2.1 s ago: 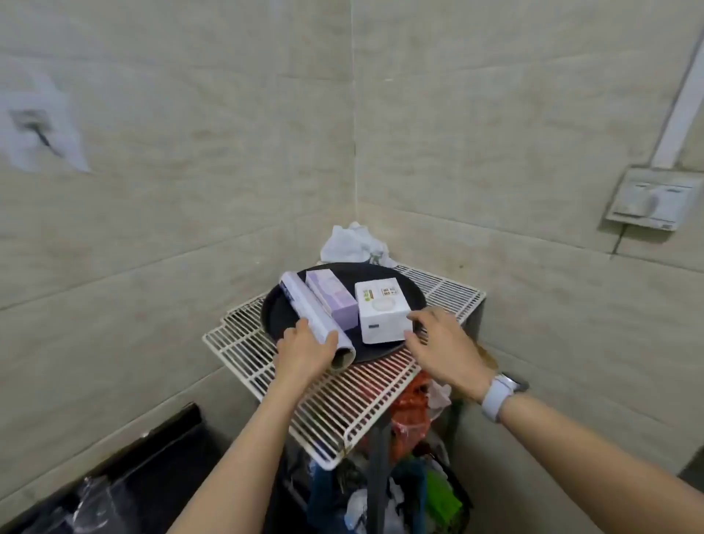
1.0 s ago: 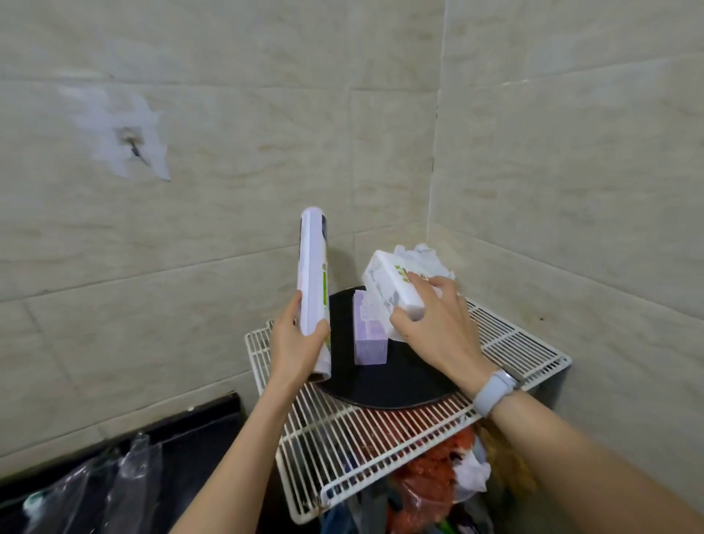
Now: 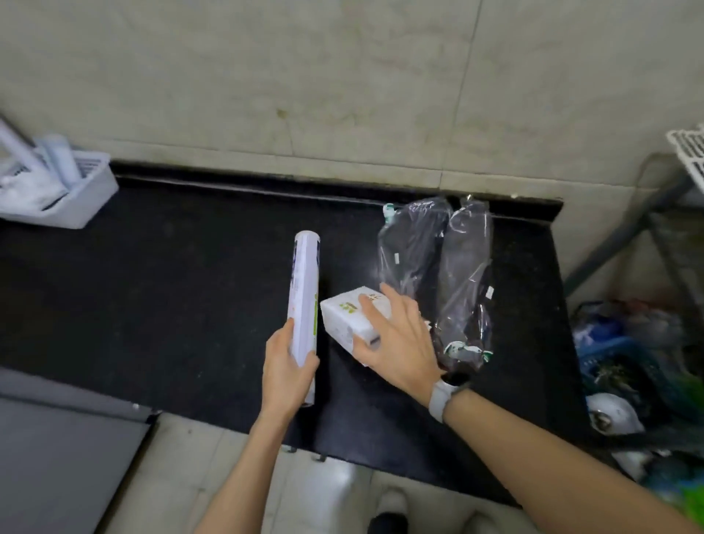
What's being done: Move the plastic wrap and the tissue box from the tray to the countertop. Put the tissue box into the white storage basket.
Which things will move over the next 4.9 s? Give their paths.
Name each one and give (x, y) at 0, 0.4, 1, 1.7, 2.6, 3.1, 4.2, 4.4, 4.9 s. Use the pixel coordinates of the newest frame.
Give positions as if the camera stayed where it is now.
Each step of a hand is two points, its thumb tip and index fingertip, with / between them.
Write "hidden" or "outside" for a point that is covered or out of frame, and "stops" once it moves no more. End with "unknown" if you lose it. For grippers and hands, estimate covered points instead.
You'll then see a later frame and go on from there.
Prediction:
thick plastic wrap roll: (304, 314) (291, 317) (282, 329) stops
printed paper roll wrapper: (305, 312) (290, 315) (281, 330) stops
sealed white tissue box: (357, 320) (337, 315) (338, 311) (338, 311) (338, 311) (338, 311) (327, 310) (329, 311) (239, 271)
purple and white carton: outside outside outside outside (552, 184) (258, 304) (214, 308) (214, 308) (138, 299)
left hand: (311, 354)/(297, 320) (302, 359)/(280, 328) (478, 229)/(480, 208) outside (453, 242)/(450, 226) (240, 369)/(232, 352) (257, 299)/(206, 311) (260, 307)/(204, 308) (158, 317)/(109, 300)
right hand: (353, 341)/(360, 297) (337, 360)/(334, 315) (546, 239)/(532, 223) outside (585, 201)/(583, 166) (264, 332)/(276, 291) (303, 332)/(323, 284) (311, 333)/(321, 285) (240, 278)/(254, 233)

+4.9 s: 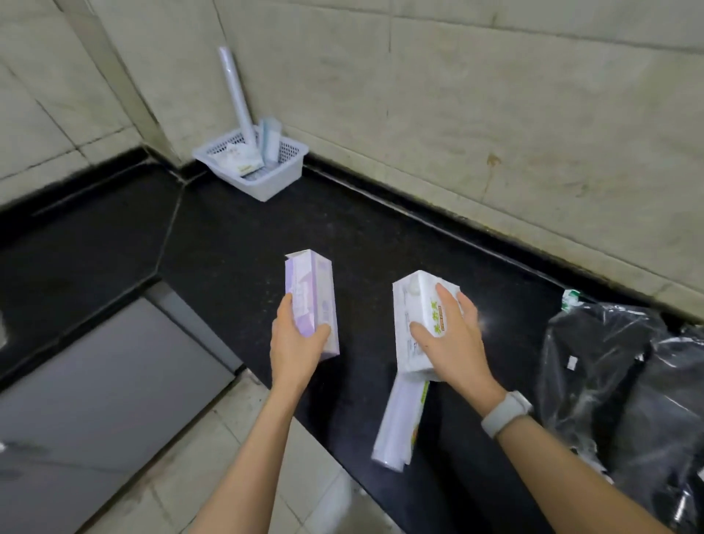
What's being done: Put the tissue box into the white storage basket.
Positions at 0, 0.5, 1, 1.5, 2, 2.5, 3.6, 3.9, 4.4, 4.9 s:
sealed white tissue box: (424, 324) (212, 260) (194, 196) (243, 158) (256, 146) (250, 130) (249, 153) (226, 142) stops
purple and white carton: (312, 302) (99, 255) (118, 187) (210, 129) (244, 136) (243, 142) (221, 119) (216, 108) (198, 105) (194, 107)
left hand: (323, 326)/(289, 291) (135, 284)/(110, 246) (144, 215)/(136, 189) (228, 151)/(232, 137) (260, 166)/(263, 153) (255, 175)/(255, 160) (233, 145)/(234, 144) (228, 149)/(229, 125) (231, 150)/(238, 127) (225, 150)/(228, 126)
right hand: (412, 325)/(438, 282) (220, 255)/(249, 226) (202, 196)/(227, 180) (250, 159)/(269, 150) (257, 145)/(282, 146) (249, 139)/(272, 125) (264, 145)/(273, 149) (256, 111)/(271, 119) (229, 120)/(238, 118) (252, 126)/(241, 112)

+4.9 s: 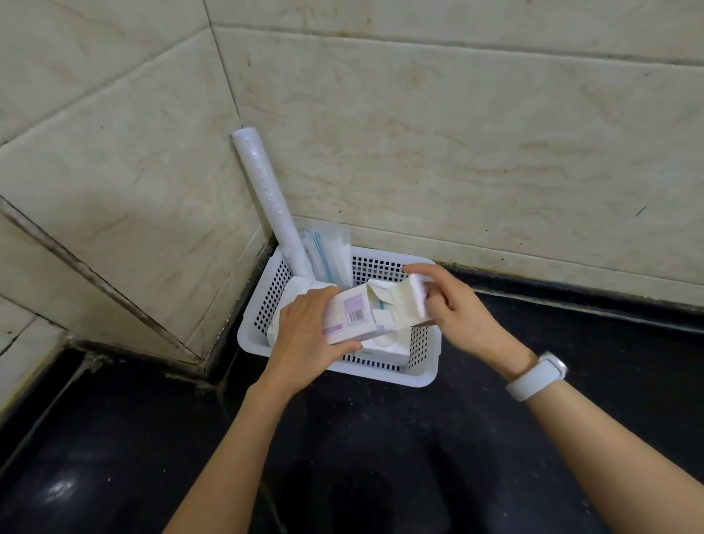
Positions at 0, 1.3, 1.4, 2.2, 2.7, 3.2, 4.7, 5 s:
purple and white carton: (350, 317) (349, 321) (352, 326) (354, 361) (352, 361) (336, 367) (313, 375) (314, 385)
folded bundle of clear bags: (383, 308) (375, 298) (378, 305) (393, 347) (391, 346) (367, 342) stops
left hand: (366, 343)/(343, 292) (365, 343)/(333, 295) (370, 350)/(334, 299) (370, 388)/(349, 324) (370, 383)/(348, 314) (351, 370)/(328, 321) (336, 387)/(317, 328) (338, 402)/(318, 339)
right hand: (428, 291)/(398, 270) (409, 314)/(385, 317) (392, 313)/(375, 303) (378, 375)/(369, 303) (390, 348)/(387, 316) (362, 345)/(359, 350) (396, 325)/(393, 328) (389, 320)/(383, 312)

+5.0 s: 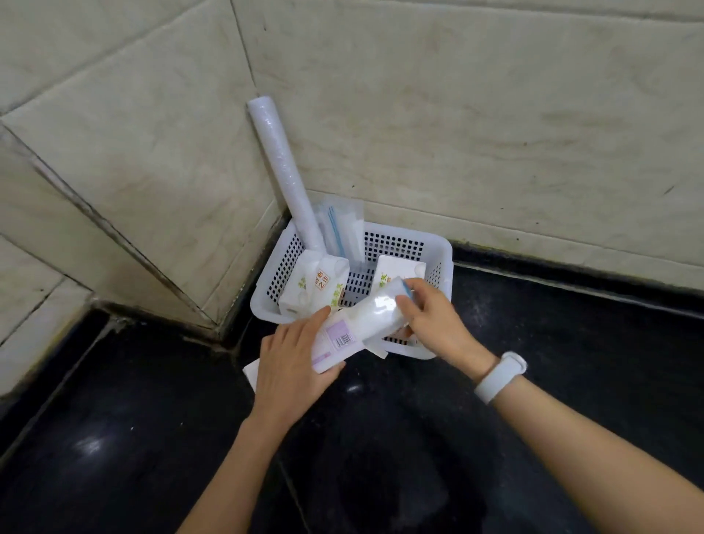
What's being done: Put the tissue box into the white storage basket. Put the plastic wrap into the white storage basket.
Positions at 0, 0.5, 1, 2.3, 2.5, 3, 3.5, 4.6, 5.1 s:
thick plastic wrap roll: hidden hidden hidden outside outside outside outside outside (530, 477)
printed paper roll wrapper: hidden hidden hidden outside outside outside outside outside (463, 480)
purple and white carton: (321, 348) (293, 380) (317, 394) (306, 425) stops
folded bundle of clear bags: (380, 310) (358, 292) (354, 305) (353, 293) stops
left hand: (345, 368)/(327, 308) (316, 395)/(294, 344) (343, 410)/(313, 356) (421, 412)/(406, 379) (497, 440)/(490, 406) outside outside (441, 426)/(449, 418) (417, 390)/(424, 392)
right hand: (397, 292)/(392, 285) (373, 254)/(367, 244) (361, 281)/(360, 264) (496, 456)/(488, 422) (583, 528)/(570, 493) outside outside (461, 464)/(458, 442) (482, 419)/(484, 405)

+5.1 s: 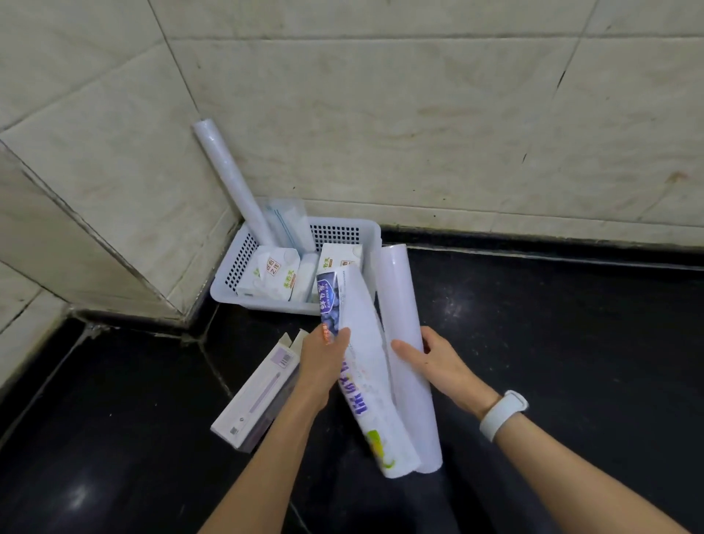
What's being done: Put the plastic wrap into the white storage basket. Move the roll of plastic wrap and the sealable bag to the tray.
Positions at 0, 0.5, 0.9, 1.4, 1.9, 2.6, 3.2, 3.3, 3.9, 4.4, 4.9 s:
thick plastic wrap roll: (407, 355) (417, 296) (372, 175) (311, 213) (314, 228) (318, 233) stops
printed paper roll wrapper: (368, 374) (341, 391) (346, 364) stops
thin plastic wrap roll: (235, 184) (235, 184) (235, 184) (235, 184) (235, 184) (235, 184) (237, 176) (230, 161) (324, 231) outside outside
clear sealable bag with blue zip: (288, 225) (288, 225) (288, 225) (288, 225) (288, 225) (288, 225) (277, 229) (273, 220) (388, 238) outside outside
left hand: (345, 330)/(350, 330) (355, 345)/(336, 328) (292, 277)/(290, 272) (261, 272)/(252, 256) (267, 275)/(252, 256) (241, 207)/(229, 204) (253, 195)/(243, 190) (247, 179)/(234, 172) (332, 206)/(332, 208) outside outside
right hand: (392, 339)/(398, 334) (405, 278)/(411, 285) (362, 184)/(371, 185) (304, 212)/(314, 214) (301, 219)/(322, 226) (277, 213)/(274, 180) (282, 220)/(281, 219) (279, 207)/(275, 206) (398, 218)/(398, 217) outside unknown

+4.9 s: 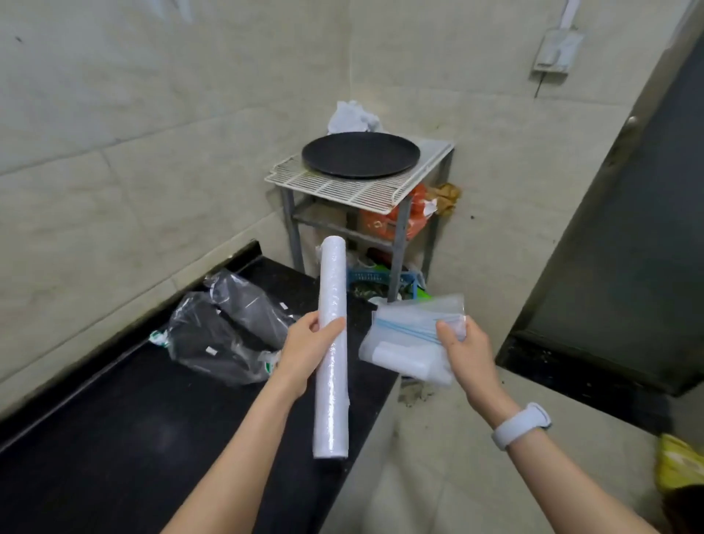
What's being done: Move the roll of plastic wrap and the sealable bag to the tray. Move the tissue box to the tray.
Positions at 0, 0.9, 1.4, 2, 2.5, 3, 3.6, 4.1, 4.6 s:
thin plastic wrap roll: (332, 346) (362, 151) (367, 154) hidden hidden hidden hidden hidden hidden
clear sealable bag with blue zip: (412, 339) (384, 141) (375, 153) hidden hidden hidden hidden hidden hidden
left hand: (341, 325)/(338, 326) (360, 132)/(346, 143) (360, 134)/(341, 136) (256, 264)/(237, 266) unknown
right hand: (436, 323)/(435, 323) (390, 132)/(389, 121) (386, 139)/(379, 135) (279, 248)/(273, 262) outside unknown

